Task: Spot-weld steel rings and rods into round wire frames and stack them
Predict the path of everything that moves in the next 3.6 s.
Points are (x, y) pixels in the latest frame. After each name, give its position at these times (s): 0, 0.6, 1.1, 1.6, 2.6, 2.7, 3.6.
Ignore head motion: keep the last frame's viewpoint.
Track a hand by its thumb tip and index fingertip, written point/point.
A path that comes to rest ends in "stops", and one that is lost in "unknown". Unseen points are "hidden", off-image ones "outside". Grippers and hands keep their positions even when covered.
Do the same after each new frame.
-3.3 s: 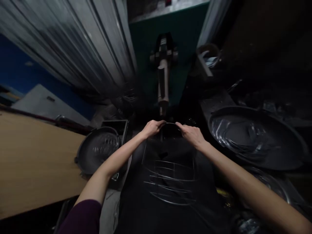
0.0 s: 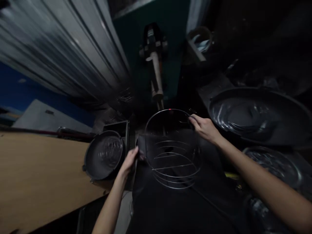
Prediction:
round steel wire frame: (172, 150) (166, 149) (164, 125) (159, 124) (153, 122) stops
right hand: (190, 119)/(188, 123) (193, 130)/(187, 127) (268, 158)/(272, 158) unknown

